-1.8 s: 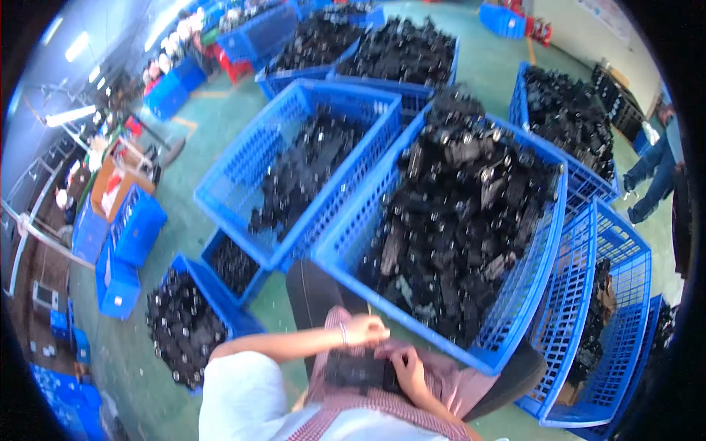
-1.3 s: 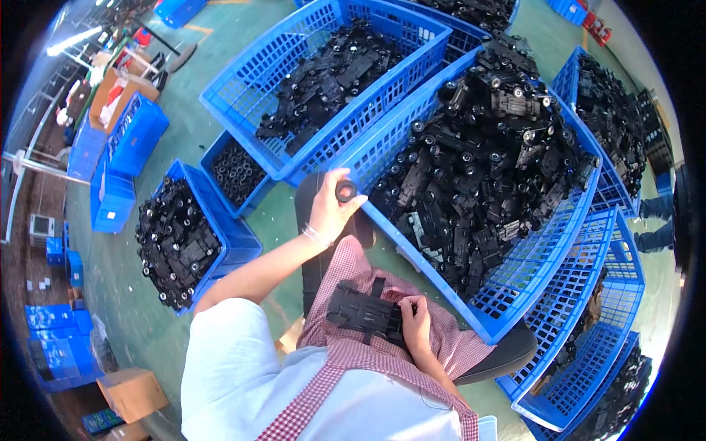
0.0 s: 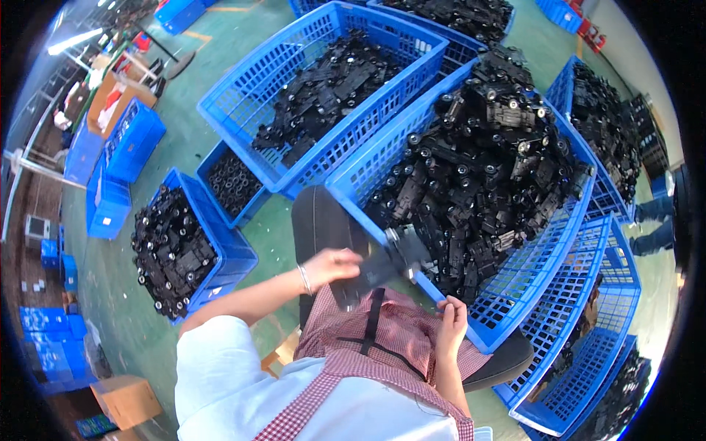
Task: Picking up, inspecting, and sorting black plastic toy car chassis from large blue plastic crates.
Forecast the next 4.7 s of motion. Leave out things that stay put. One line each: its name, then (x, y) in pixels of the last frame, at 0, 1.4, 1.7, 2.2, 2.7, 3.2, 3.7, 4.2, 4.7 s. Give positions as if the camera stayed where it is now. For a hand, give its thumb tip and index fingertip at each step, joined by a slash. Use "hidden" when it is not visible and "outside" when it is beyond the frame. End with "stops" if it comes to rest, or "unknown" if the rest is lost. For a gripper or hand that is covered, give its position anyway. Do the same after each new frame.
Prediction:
black toy car chassis: hidden hidden hidden (451, 278) (448, 262) (443, 268) (442, 282) (440, 297) (430, 295)
left hand: (357, 271)/(361, 262) (436, 119)/(427, 112) (429, 134)/(420, 131) (432, 287)/(448, 277) (443, 230)/(470, 255) (434, 230)/(466, 261) unknown
right hand: (453, 304)/(449, 298) (429, 297)/(432, 297) (432, 293)/(433, 296) (470, 283)/(458, 270) (468, 298)/(458, 285) (469, 322)/(477, 303) (478, 324)/(480, 308) (479, 301)/(496, 282) (485, 322)/(484, 309)

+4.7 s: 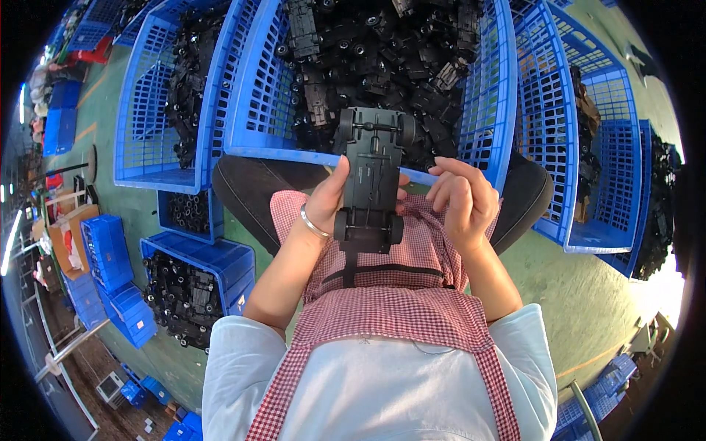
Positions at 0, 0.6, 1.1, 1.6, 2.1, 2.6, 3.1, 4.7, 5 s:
black toy car chassis: (373, 179) (364, 157) (391, 162) (374, 163) (476, 156) (643, 122) hidden hidden hidden
left hand: (339, 153)/(392, 162) (329, 133)/(378, 132) (340, 122)/(354, 131) (244, 44)/(238, 25) (350, 150)/(345, 150) (347, 141)/(339, 144) (340, 150)/(337, 146) (378, 138)/(368, 141) (372, 138)/(364, 141)
right hand: (451, 172)/(437, 158) (422, 185)/(417, 168) (410, 180)/(409, 160) (396, 180)/(401, 159) (483, 162)/(483, 158) (573, 124)/(572, 119) (475, 118)/(501, 105) (499, 95)/(513, 84) (497, 94)/(509, 84)

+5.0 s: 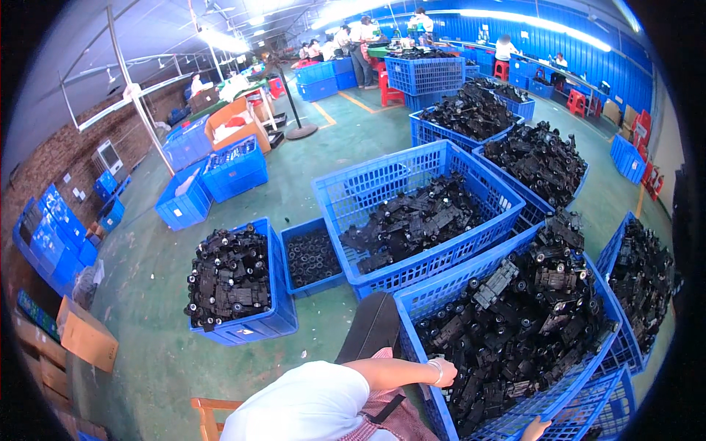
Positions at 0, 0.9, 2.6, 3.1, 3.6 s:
left hand: (450, 381)/(443, 378) (255, 98)/(244, 86) (350, 307)/(385, 313) (349, 319)/(389, 332) unknown
right hand: (533, 421)/(547, 420) (540, 412)/(550, 415) (532, 415)/(532, 420) (539, 422)/(545, 427) (540, 424)/(547, 429)

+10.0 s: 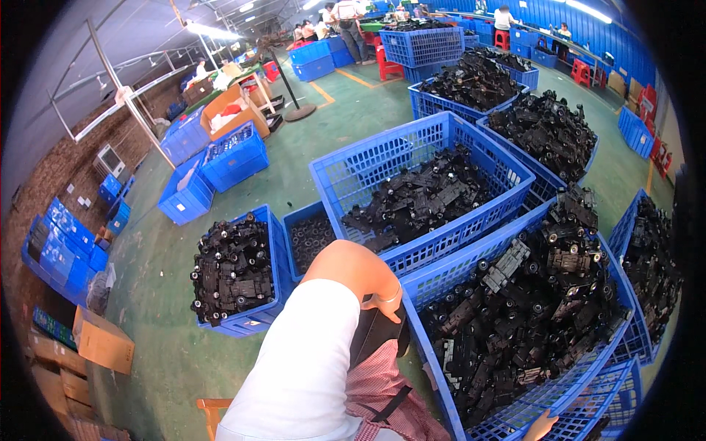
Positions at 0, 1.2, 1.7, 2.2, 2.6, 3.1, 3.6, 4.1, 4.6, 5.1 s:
right hand: (541, 413)/(544, 419) (546, 409)/(552, 415) (547, 407)/(553, 415) (545, 409)/(552, 416) (544, 413)/(561, 405) (543, 410)/(554, 400) (538, 410)/(539, 408) stops

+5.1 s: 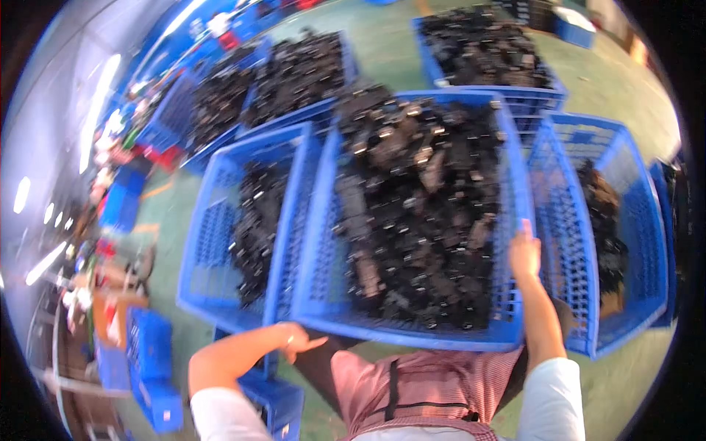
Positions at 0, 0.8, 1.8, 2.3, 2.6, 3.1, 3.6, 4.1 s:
right hand: (514, 248)/(515, 242) (518, 241)/(517, 238) (518, 239)/(518, 237) (518, 238)/(518, 236) (518, 242)/(518, 240) (513, 233)/(514, 230) (508, 237)/(512, 220) (522, 238)/(520, 228)

